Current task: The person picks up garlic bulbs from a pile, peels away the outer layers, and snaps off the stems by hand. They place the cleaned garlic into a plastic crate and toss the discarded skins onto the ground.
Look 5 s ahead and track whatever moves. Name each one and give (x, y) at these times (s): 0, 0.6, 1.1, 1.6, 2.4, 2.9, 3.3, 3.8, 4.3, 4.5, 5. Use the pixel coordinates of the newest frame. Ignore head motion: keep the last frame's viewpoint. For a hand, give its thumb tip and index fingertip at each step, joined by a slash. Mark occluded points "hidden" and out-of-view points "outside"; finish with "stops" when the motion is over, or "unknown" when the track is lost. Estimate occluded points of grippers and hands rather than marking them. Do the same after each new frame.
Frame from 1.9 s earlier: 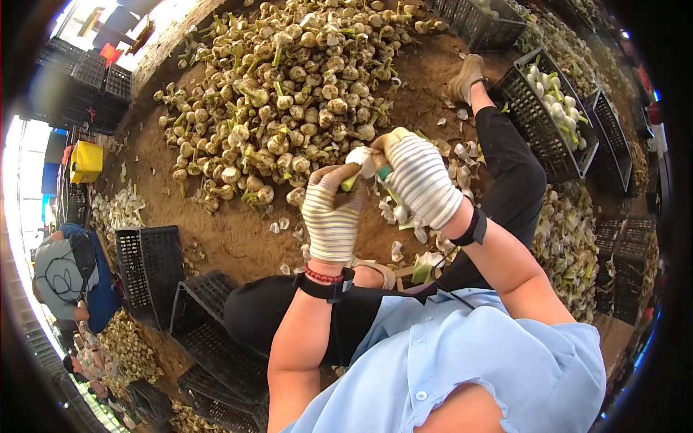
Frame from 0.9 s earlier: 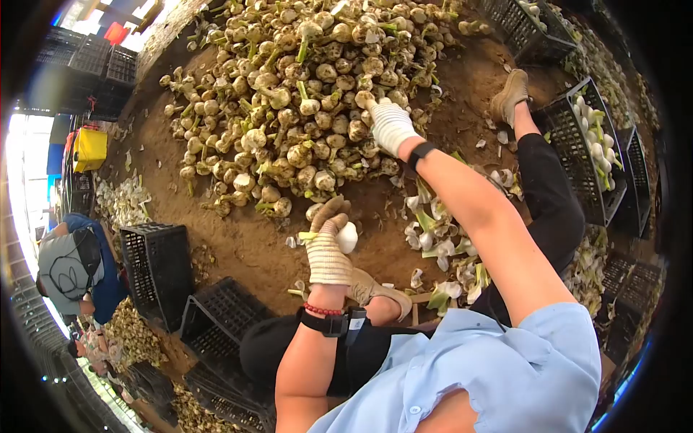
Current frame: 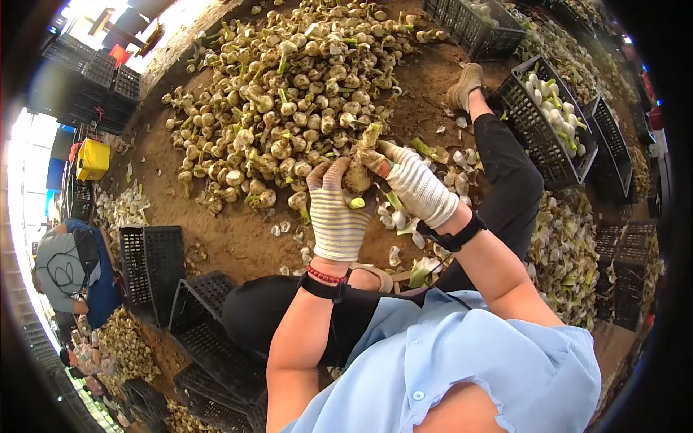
garlic bulb with green stem: (353, 202) (342, 210) (350, 203) (346, 210) (345, 209) (395, 180) (465, 36) hidden hidden hidden hidden
garlic bulb with thick green stem: (360, 173) (354, 171) (367, 176) (368, 172) (369, 170) (395, 154) (469, 27) hidden hidden hidden hidden
garlic bulb with thin stem: hidden hidden hidden hidden hidden hidden hidden (372, 114) (339, 121) (322, 160) (323, 178)
left hand: (369, 193)/(347, 161) (347, 178)/(340, 161) (358, 171)/(352, 167) (361, 192)/(355, 178) (353, 196)/(355, 192) (374, 159)/(359, 140) (344, 154)/(345, 146) (309, 166)/(311, 161) (308, 171)/(298, 158) (332, 176)/(312, 151) (337, 190)/(313, 164)
right hand: (366, 158)/(357, 152) (381, 167)/(372, 162) (396, 180)/(385, 175) (423, 140)/(424, 135) (433, 153)/(432, 144) (410, 147)/(385, 151) (480, 26)/(463, 24) (369, 118)/(369, 109) (341, 109)/(338, 119) (339, 141)/(320, 152) (329, 163)/(321, 157)

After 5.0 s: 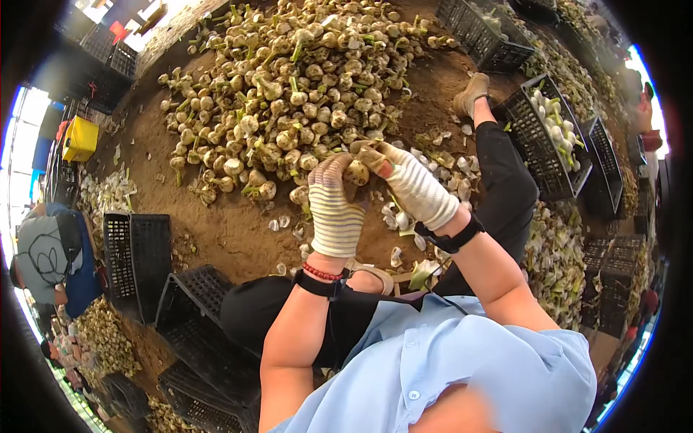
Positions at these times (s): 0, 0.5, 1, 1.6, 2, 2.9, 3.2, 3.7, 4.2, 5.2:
garlic bulb with thin stem: (356, 172) (371, 172) (376, 170) (385, 177) (349, 168) (387, 169) (375, 164) (349, 190) (358, 184) (390, 203)
large garlic bulb with stem: hidden hidden hidden (383, 136) (383, 136) (383, 136) (383, 136) (374, 139) (379, 151) (406, 175)
left hand: (366, 187)/(348, 157) (378, 184)/(366, 161) (390, 190)/(365, 158) (372, 167)/(370, 163) (329, 159)/(332, 157) (373, 180)/(371, 166) (357, 175)/(348, 156) (345, 169)/(342, 159) (384, 179)/(357, 146) (419, 198)/(393, 153)
right hand: (370, 158)/(354, 150) (381, 164)/(371, 151) (395, 169)/(386, 159) (409, 193)/(397, 186) (435, 166)/(429, 157) (413, 162)/(416, 155) (411, 173)/(399, 149) (383, 129)/(385, 133) (400, 130)/(395, 131) (428, 168)/(418, 160)

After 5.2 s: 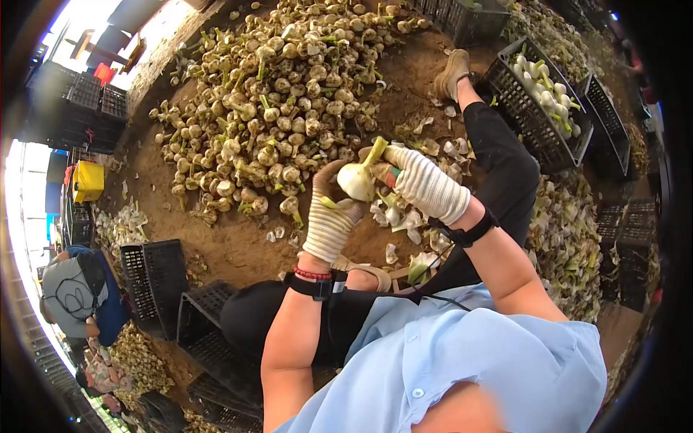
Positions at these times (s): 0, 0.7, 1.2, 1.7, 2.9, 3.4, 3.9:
garlic bulb with thin stem: (344, 211) hidden hidden (322, 216) (344, 223) hidden hidden
large garlic bulb with stem: (356, 181) (372, 188) (365, 199) (339, 178) (370, 172) (387, 163) (378, 169)
left hand: (375, 202)/(341, 161) (385, 202)/(361, 164) (339, 178)/(359, 176) (304, 179)/(308, 172) (354, 196)/(347, 186) (386, 184)/(377, 174) (357, 204)/(360, 182)
right hand: (375, 171)/(368, 163) (391, 182)/(380, 173) (394, 214)/(378, 204) (384, 206)/(368, 190) (434, 170)/(428, 161) (407, 177)/(408, 163) (424, 164)/(418, 147)

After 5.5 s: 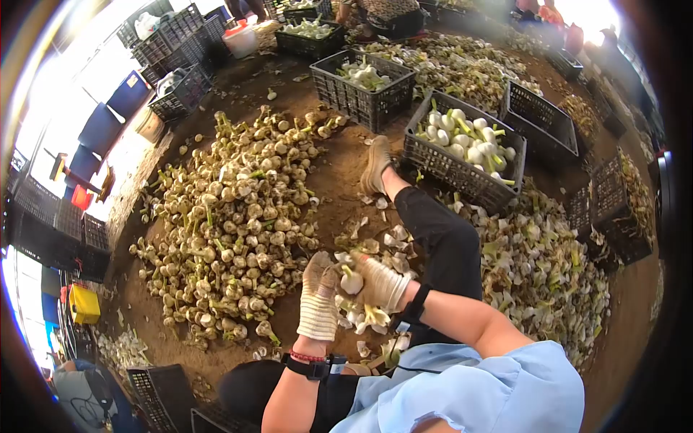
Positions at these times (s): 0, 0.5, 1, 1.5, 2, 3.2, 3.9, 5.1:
garlic bulb with green stem: hidden hidden (249, 218) (241, 301) (263, 333) (278, 322) (271, 327) (286, 316)
left hand: (330, 271)/(321, 255) (280, 301)/(277, 290) (250, 322)/(241, 315) (256, 319)/(228, 299) (282, 337)/(248, 322) (265, 322)/(261, 313) (283, 335)/(263, 312) (278, 318)/(271, 310)
right hand: (354, 248)/(343, 261) (341, 152)/(336, 160) (256, 228)/(244, 216) (239, 273)/(234, 275) (270, 320)/(258, 310) (291, 322)/(288, 315) (281, 323)/(271, 314) (303, 323)/(297, 317)

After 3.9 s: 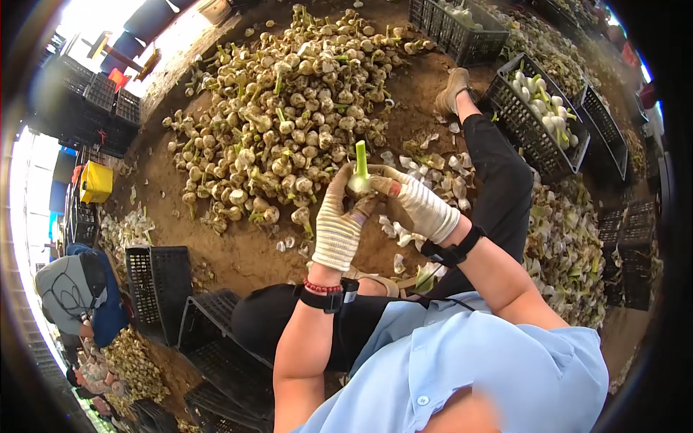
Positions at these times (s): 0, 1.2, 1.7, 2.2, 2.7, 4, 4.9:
garlic bulb with green stem: (361, 184) (374, 180) (361, 190) (367, 184) (332, 206) (371, 220) (363, 211)
left hand: (373, 197)/(354, 165) (359, 183)/(353, 172) (336, 183)/(333, 176) (362, 203)/(359, 187) (323, 188)/(317, 180) (381, 191)/(358, 174) (379, 196)/(360, 165)
right hand: (381, 177)/(360, 172) (398, 190)/(388, 184) (421, 178)/(418, 167) (392, 180)/(394, 169) (349, 190)/(335, 179) (378, 163)/(367, 156) (387, 172)/(384, 174)

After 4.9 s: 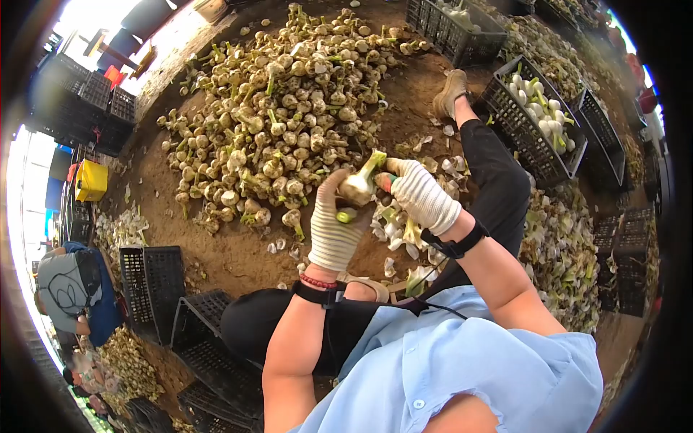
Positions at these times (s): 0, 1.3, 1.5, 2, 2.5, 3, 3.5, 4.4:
garlic bulb with green stem: (349, 219) (343, 229) (348, 230) (396, 206) hidden hidden hidden hidden
garlic bulb with green stem: (356, 188) (361, 188) (363, 192) (392, 185) hidden hidden hidden hidden
garlic bulb with dirty skin: hidden hidden hidden hidden hidden (341, 150) (326, 183) (351, 193)
left hand: (365, 204)/(346, 172) (362, 211)/(357, 195) (350, 209)/(350, 199) (378, 177)/(362, 160) (323, 179)/(316, 170) (282, 206)/(278, 197) (315, 188)/(312, 180) (368, 209)/(338, 179)
right hand: (375, 180)/(372, 181) (385, 185)/(382, 174) (413, 170)/(412, 163) (398, 168)/(385, 175) (446, 24)/(440, 32) (339, 158)/(341, 147) (347, 168)/(334, 162) (373, 181)/(361, 164)

